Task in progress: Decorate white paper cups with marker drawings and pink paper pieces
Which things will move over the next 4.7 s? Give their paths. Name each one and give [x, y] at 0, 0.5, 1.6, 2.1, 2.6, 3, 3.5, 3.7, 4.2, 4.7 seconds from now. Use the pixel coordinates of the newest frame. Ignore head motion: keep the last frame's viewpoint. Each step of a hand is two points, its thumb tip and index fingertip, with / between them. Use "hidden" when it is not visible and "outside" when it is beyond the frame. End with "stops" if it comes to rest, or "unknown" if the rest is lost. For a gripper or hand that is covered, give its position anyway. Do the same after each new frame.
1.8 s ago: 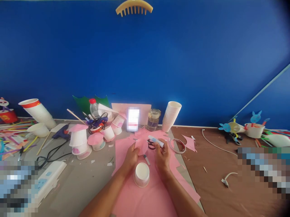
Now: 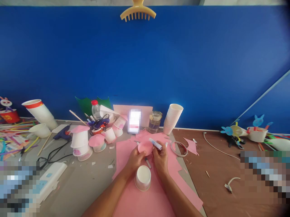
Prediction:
white glue tube: [155, 144] [158, 144] [146, 152] [152, 148] [150, 147] [150, 149] [150, 147] [161, 143] [156, 144] [152, 146]
left hand: [147, 150]/[147, 150] [142, 146]/[143, 149] [143, 150]/[143, 149] stops
right hand: [154, 147]/[156, 142] [156, 148]/[158, 142] [148, 154]/[145, 147] [152, 150]/[150, 145] [152, 149]/[149, 143] [151, 152]/[149, 146] [151, 148]/[150, 144] [159, 146]/[158, 141] [156, 145]/[155, 142] [152, 147]/[151, 143]

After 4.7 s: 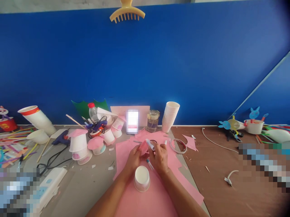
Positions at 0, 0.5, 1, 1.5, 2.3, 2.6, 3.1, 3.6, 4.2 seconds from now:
white glue tube: [150, 145] [149, 146] [156, 142] [153, 143] [153, 144] [158, 143] [148, 148] stops
right hand: [151, 146]/[150, 142] [149, 148]/[147, 144] [155, 145]/[154, 139] [153, 146]/[152, 140] [150, 146]/[152, 142] [156, 146]/[157, 140] [148, 154]/[147, 148] [149, 150]/[146, 145] [148, 150]/[145, 144]

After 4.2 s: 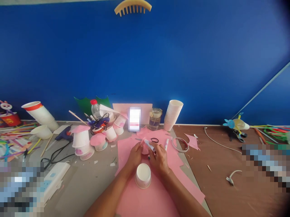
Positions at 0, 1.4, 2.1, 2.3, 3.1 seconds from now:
pink paper circle: [144, 147] [142, 145] [141, 145] [140, 144] [138, 142]
white glue tube: [150, 146] [147, 148] [144, 150] [143, 150] [147, 148]
right hand: [150, 148]/[147, 142] [147, 149]/[144, 146] [145, 151]/[142, 148] [145, 151]/[142, 149] [147, 150]/[145, 146]

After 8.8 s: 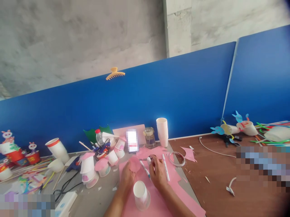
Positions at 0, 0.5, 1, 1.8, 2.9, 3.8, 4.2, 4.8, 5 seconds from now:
white paper cup: [141, 195] [141, 195] [141, 195] hidden [139, 183] hidden hidden hidden hidden
right hand: [153, 162]/[150, 157] [143, 167]/[141, 169] [145, 165]/[147, 172] [147, 164]/[147, 170] [148, 170]/[141, 166] [136, 178]/[132, 173] stops

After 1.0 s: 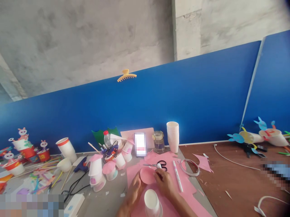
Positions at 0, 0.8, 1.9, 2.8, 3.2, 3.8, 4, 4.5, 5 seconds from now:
white paper cup: [153, 204] hidden [149, 191] hidden hidden hidden hidden hidden hidden
right hand: [155, 172]/[157, 179] [157, 171]/[157, 177] [159, 178]/[152, 173] [146, 186]/[142, 180] [147, 186]/[142, 179] [147, 185]/[143, 180] [147, 184]/[142, 180] [147, 186]/[145, 170] [147, 186]/[145, 172]

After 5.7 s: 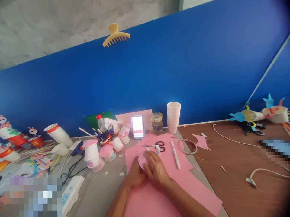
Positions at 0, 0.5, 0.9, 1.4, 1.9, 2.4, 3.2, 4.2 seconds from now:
left hand: [148, 169]/[148, 157] [137, 158]/[141, 152] [140, 157]/[141, 151] [142, 160]/[143, 153] [143, 161]/[144, 154] [144, 161]/[142, 150] [142, 160]/[144, 154] [140, 159]/[143, 157]

